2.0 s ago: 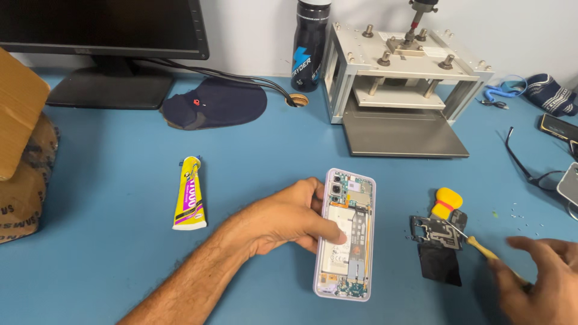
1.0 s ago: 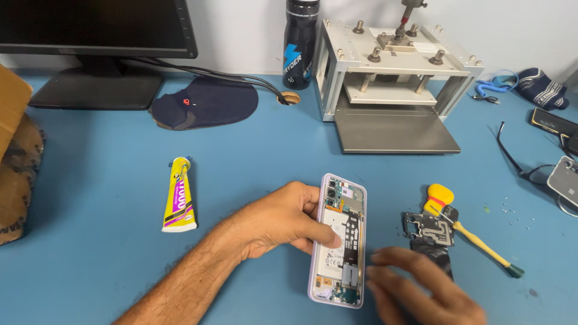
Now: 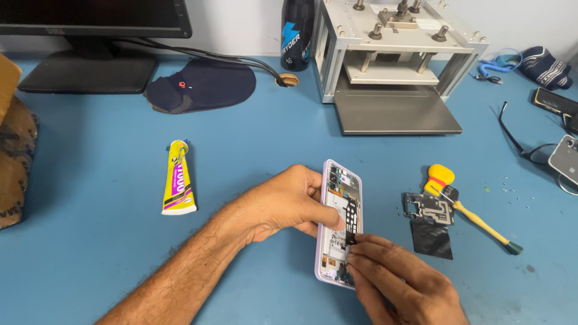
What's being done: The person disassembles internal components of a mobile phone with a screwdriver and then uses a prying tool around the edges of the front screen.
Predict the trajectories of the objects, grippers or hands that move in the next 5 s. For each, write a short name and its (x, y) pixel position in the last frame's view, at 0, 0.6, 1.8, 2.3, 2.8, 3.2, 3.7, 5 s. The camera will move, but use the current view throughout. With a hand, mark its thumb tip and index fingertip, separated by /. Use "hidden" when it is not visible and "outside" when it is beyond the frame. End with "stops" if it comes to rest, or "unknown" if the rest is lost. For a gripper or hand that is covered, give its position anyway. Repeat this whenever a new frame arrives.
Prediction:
lavender smartphone with open back: (340, 225) (340, 225) (338, 223) (339, 223) (342, 221) (344, 221) (342, 238) (339, 245)
phone motherboard with cameras and flex cable: (345, 183) (346, 184) (344, 184) (345, 183) (347, 181) (352, 179) (369, 197) (360, 204)
left hand: (339, 223)/(347, 208) (342, 222)/(349, 209) (337, 218)/(346, 206) (337, 217)/(345, 207) (340, 215)/(347, 209) (342, 218)/(351, 209) (336, 238)/(353, 224) (338, 235)/(351, 228)
right hand: (354, 269)/(352, 256) (355, 268)/(353, 256) (360, 271)/(361, 256) (359, 273)/(363, 259) (359, 266)/(363, 257) (385, 264)/(382, 256) (426, 238)/(420, 225) (351, 299)/(356, 288)

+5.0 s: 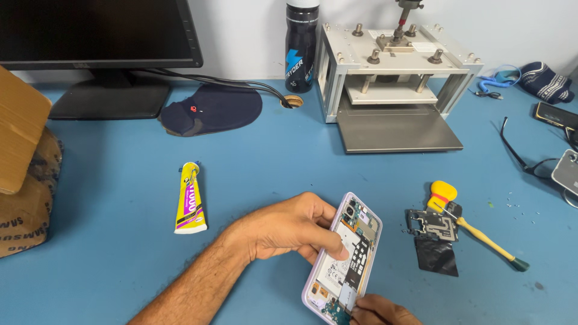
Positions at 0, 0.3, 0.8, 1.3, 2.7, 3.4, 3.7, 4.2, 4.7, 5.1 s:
phone motherboard with cameras and flex cable: (361, 220) (361, 217) (359, 215) (359, 216) (357, 211) (376, 246) (371, 257) (384, 242) (382, 238) (386, 235)
left hand: (341, 252)/(354, 244) (342, 247)/(353, 241) (344, 243)/(353, 239) (345, 245)/(354, 240) (339, 240)/(347, 237) (333, 257)/(363, 236) (329, 263)/(367, 232) (339, 263)/(368, 224) (344, 259)/(369, 218) (348, 255)/(371, 218)
right hand: (359, 317)/(364, 304) (364, 320)/(363, 304) (368, 310)/(365, 300) (360, 306)/(363, 298) (360, 295)/(364, 288) (392, 284)/(406, 249) (414, 290)/(399, 259) (398, 277)/(404, 246) (399, 257)/(396, 243) (416, 252)/(401, 240)

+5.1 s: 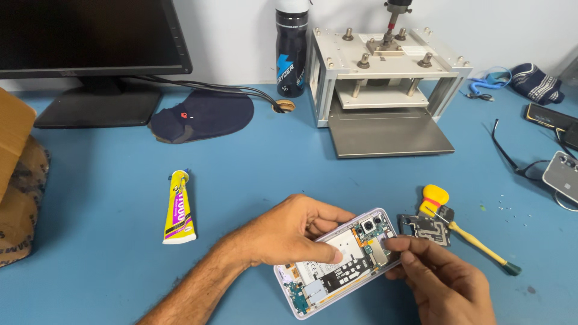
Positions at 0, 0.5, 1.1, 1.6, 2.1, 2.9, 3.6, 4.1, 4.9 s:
lavender smartphone with open back: (336, 265) (340, 261) (348, 259) stops
phone motherboard with cameras and flex cable: (376, 239) (384, 236) (393, 239) (395, 241) (390, 239) (389, 229) (388, 226) (389, 228) (408, 226)
left hand: (337, 261)/(361, 222) (341, 260)/(365, 218) (347, 263)/(373, 220) (348, 265)/(377, 225) (346, 257)/(374, 218) (352, 258)/(376, 217) stops
right hand: (407, 256)/(393, 243) (413, 264)/(403, 246) (419, 268)/(408, 252) (425, 263)/(412, 250) (419, 259)/(409, 246) (381, 251)/(390, 243) (397, 251)/(412, 236) (382, 252)/(401, 235) (394, 244)/(418, 232)

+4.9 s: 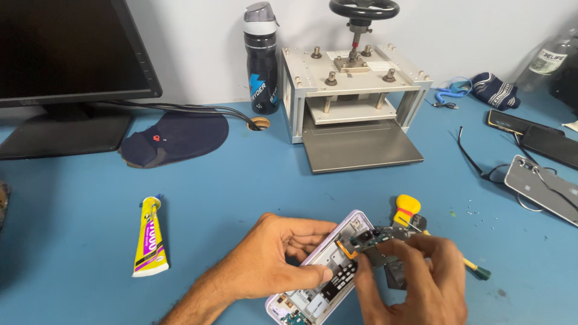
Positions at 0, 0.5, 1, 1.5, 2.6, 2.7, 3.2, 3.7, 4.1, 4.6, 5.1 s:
lavender smartphone with open back: (322, 274) (295, 225) (283, 214) (284, 221) (343, 272) (345, 273) (340, 274) (334, 278) (340, 276) (353, 277) (352, 288)
phone motherboard with cameras and flex cable: (379, 238) (464, 212) (438, 203) (403, 249) (402, 244) stops
left hand: (325, 275)/(343, 233) (293, 223)/(300, 188) (278, 208)/(288, 177) (279, 215)/(292, 185) (312, 232)/(329, 226) (303, 214)/(326, 231) (301, 213)/(323, 232) (300, 215)/(322, 231) (302, 216)/(324, 234) (302, 213)/(317, 219) (304, 231)/(314, 222)
right hand: (366, 258)/(387, 244) (457, 235)/(472, 229) (454, 218)/(443, 199) (438, 259)/(414, 251) (380, 290)/(376, 261) (381, 293)/(377, 265) (377, 292)/(371, 266) (364, 304)/(376, 260) (322, 314)/(368, 249) (394, 296)/(338, 267) (377, 319)/(343, 265)

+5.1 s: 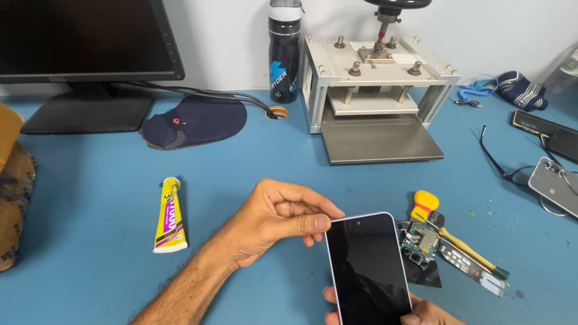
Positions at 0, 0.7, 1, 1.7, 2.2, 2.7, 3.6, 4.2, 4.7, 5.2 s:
lavender smartphone with open back: (370, 282) (364, 280) (364, 273) (335, 272) (332, 287) (333, 289) (331, 298) (335, 284) (305, 262) (313, 275)
yellow prying tool with red band: (424, 206) (424, 206) (424, 206) (424, 206) (424, 206) (424, 206) (424, 206) (424, 206) (424, 206) (442, 170)
left hand: (324, 221)/(334, 213) (325, 216)/(350, 221) (326, 195)/(368, 229) (333, 191)/(385, 251) (349, 221)/(385, 274) (353, 223)/(378, 279) (358, 233)/(372, 289) (349, 223)/(379, 264) (325, 194)/(362, 230) (342, 218)/(375, 247)
right hand: (395, 314)/(358, 259) (398, 316)/(336, 266) (399, 318)/(351, 271) (392, 313)/(387, 318) (402, 281)/(394, 265) (386, 278)/(380, 259) (411, 268)/(390, 258) (407, 277)/(397, 267) (440, 201)/(442, 186) (428, 178)/(434, 173)

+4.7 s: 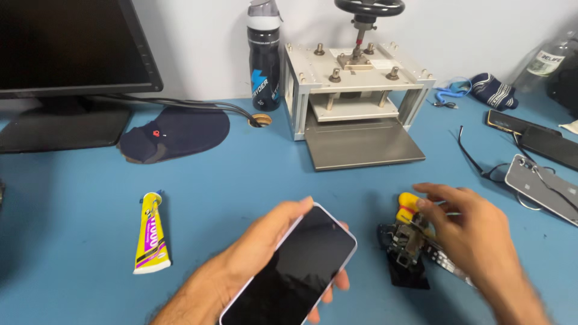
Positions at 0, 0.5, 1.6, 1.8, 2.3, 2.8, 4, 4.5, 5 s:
lavender smartphone with open back: (289, 273) (298, 286) (300, 302) (302, 306) (301, 305) (300, 307) stops
yellow prying tool with red band: (407, 208) (421, 172) (386, 282) (391, 275) (393, 266) (393, 260) (388, 281) (394, 255) (394, 247)
left hand: (307, 202)/(345, 237) (325, 226)/(358, 253) (328, 230)/(356, 284) (328, 234)/(355, 286) (327, 233)/(358, 282) (329, 235)/(355, 287) (326, 241)/(350, 289) (332, 245)/(349, 296) (333, 246)/(351, 285)
right hand: (420, 204)/(422, 188) (408, 181)/(414, 176) (368, 270)/(382, 259) (369, 271)/(383, 258) (374, 265)/(380, 251) (371, 266)/(375, 250) (367, 269)/(380, 259) (373, 266)/(379, 250) (378, 258)/(376, 247)

